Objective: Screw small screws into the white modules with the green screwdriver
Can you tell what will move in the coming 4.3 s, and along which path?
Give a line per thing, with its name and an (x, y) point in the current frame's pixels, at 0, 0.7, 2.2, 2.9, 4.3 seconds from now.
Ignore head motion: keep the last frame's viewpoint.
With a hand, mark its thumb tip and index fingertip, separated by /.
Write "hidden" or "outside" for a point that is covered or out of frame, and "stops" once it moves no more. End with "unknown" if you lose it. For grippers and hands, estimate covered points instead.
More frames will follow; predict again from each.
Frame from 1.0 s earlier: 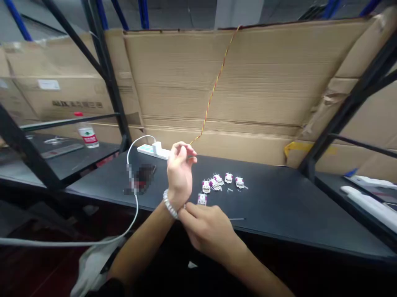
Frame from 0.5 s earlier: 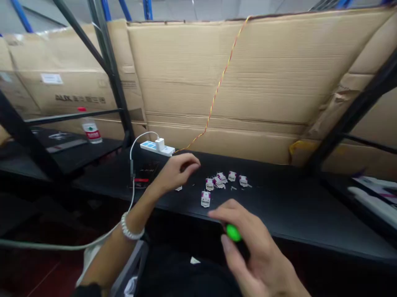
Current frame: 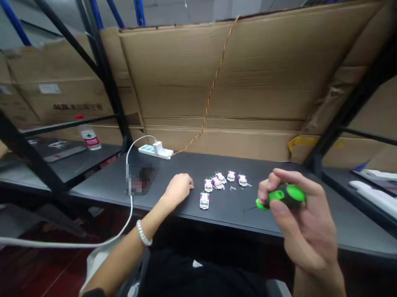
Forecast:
green and black screwdriver: (279, 198) (290, 187) (291, 187) (291, 185) (230, 178)
left hand: (191, 185)/(192, 188) (200, 195)/(201, 201) (200, 202)/(201, 205) (196, 201)/(201, 206) (209, 206)/(214, 203)
right hand: (271, 201)/(275, 174) (284, 187)/(297, 159) (282, 186)/(291, 159) (277, 188)/(289, 159) (228, 174)/(234, 162)

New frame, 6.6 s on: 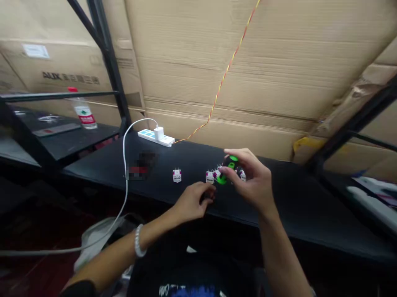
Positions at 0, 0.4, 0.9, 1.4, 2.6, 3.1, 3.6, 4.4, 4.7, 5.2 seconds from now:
left hand: (209, 200)/(214, 199) (210, 199)/(216, 199) (209, 200)/(215, 198) (210, 202)/(215, 198) (205, 200)/(214, 198) (203, 203)/(213, 196) (205, 199)/(216, 189) (205, 201)/(219, 185) stops
right hand: (223, 168)/(223, 151) (224, 165)/(223, 151) (221, 167)/(221, 151) (217, 171)/(220, 153) (226, 168)/(221, 150) (228, 167)/(221, 147) (223, 168)/(223, 148) (232, 168)/(227, 141) (218, 171)/(220, 153) (223, 165)/(223, 150)

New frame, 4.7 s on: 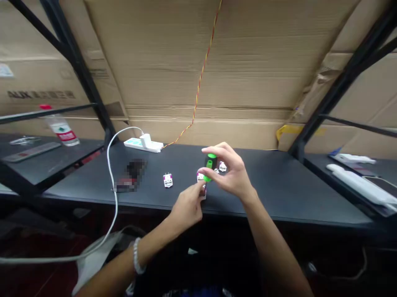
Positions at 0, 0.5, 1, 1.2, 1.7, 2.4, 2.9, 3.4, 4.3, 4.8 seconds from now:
green and black screwdriver: (209, 168) (210, 167) (211, 166) (213, 168) (213, 167) (214, 167) (215, 167) (216, 166) (212, 166) (217, 165)
left hand: (198, 198)/(209, 186) (199, 198)/(209, 184) (203, 199)/(210, 192) stops
right hand: (201, 170)/(201, 153) (205, 164)/(204, 149) (213, 163)/(207, 149) (204, 165)/(208, 152) (202, 165)/(205, 152) (208, 164)/(208, 153) (209, 166)/(209, 152) (209, 166)/(208, 152) (211, 165)/(207, 148) (210, 157)/(217, 156)

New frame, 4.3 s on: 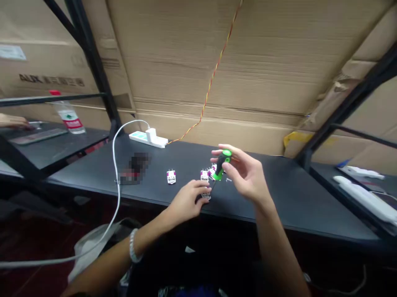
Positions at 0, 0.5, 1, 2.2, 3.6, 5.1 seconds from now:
green and black screwdriver: (221, 167) (225, 165) (231, 168) (171, 249) (267, 160) (259, 166)
white and purple module: (206, 194) (206, 195) (198, 193) hidden (181, 173) (181, 173)
white and purple module: (204, 175) (204, 175) (204, 175) (204, 175) (205, 179) (202, 188)
left hand: (207, 198)/(214, 194) (207, 198)/(213, 193) (199, 194)/(206, 189) (190, 142)/(192, 143) (197, 183)/(208, 174) (205, 190)/(212, 181)
right hand: (220, 165)/(217, 147) (218, 156)/(226, 157) (225, 155)/(233, 155) (160, 251)/(171, 244) (283, 161)/(275, 146) (269, 154)/(265, 151)

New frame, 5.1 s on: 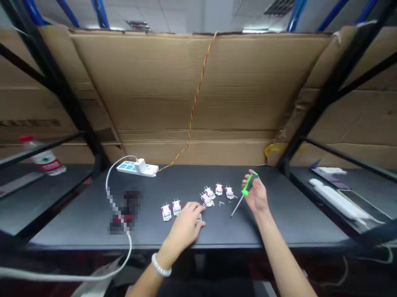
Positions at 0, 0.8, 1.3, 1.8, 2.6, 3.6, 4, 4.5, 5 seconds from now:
green and black screwdriver: (247, 188) (246, 188) (249, 187) (250, 186) (250, 187) (210, 206) (215, 205) (221, 221) (217, 228)
left hand: (202, 221)/(207, 209) (201, 207)/(205, 210) unknown
right hand: (254, 178)/(250, 172) (254, 179)/(250, 174) (258, 178)/(254, 174) (259, 178)/(256, 173) (258, 177)/(256, 172) (208, 209)/(208, 206) (212, 207)/(211, 207) (216, 220)/(210, 217) (212, 228)/(206, 227)

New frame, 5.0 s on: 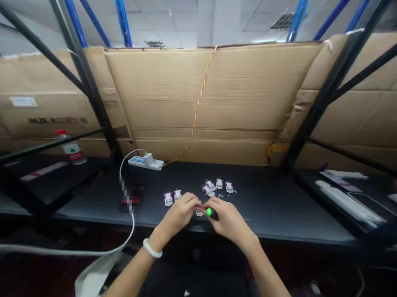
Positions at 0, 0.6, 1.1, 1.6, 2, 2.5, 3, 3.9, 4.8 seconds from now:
green and black screwdriver: (213, 214) (208, 214) (209, 213) (209, 213) (208, 213) (212, 208) (230, 196) (218, 197) (210, 196)
white and purple module: (199, 211) (198, 209) (198, 208) (199, 208) (198, 208) (200, 210) (206, 217) (207, 217) (211, 217)
left hand: (198, 205)/(202, 210) (197, 210)/(200, 214) (198, 209)/(200, 214) (198, 210)/(201, 214) (197, 210)/(201, 214) (198, 213)/(201, 215) (202, 221)/(206, 222) (202, 223)/(207, 222) (207, 222)/(211, 220)
right hand: (208, 213)/(202, 212) (207, 216)/(199, 215) (207, 215)/(201, 214) (207, 215)/(202, 214) (208, 216)/(202, 213) (210, 214)/(203, 206) (229, 194)/(229, 183) (213, 197)/(219, 180) (207, 196)/(207, 182)

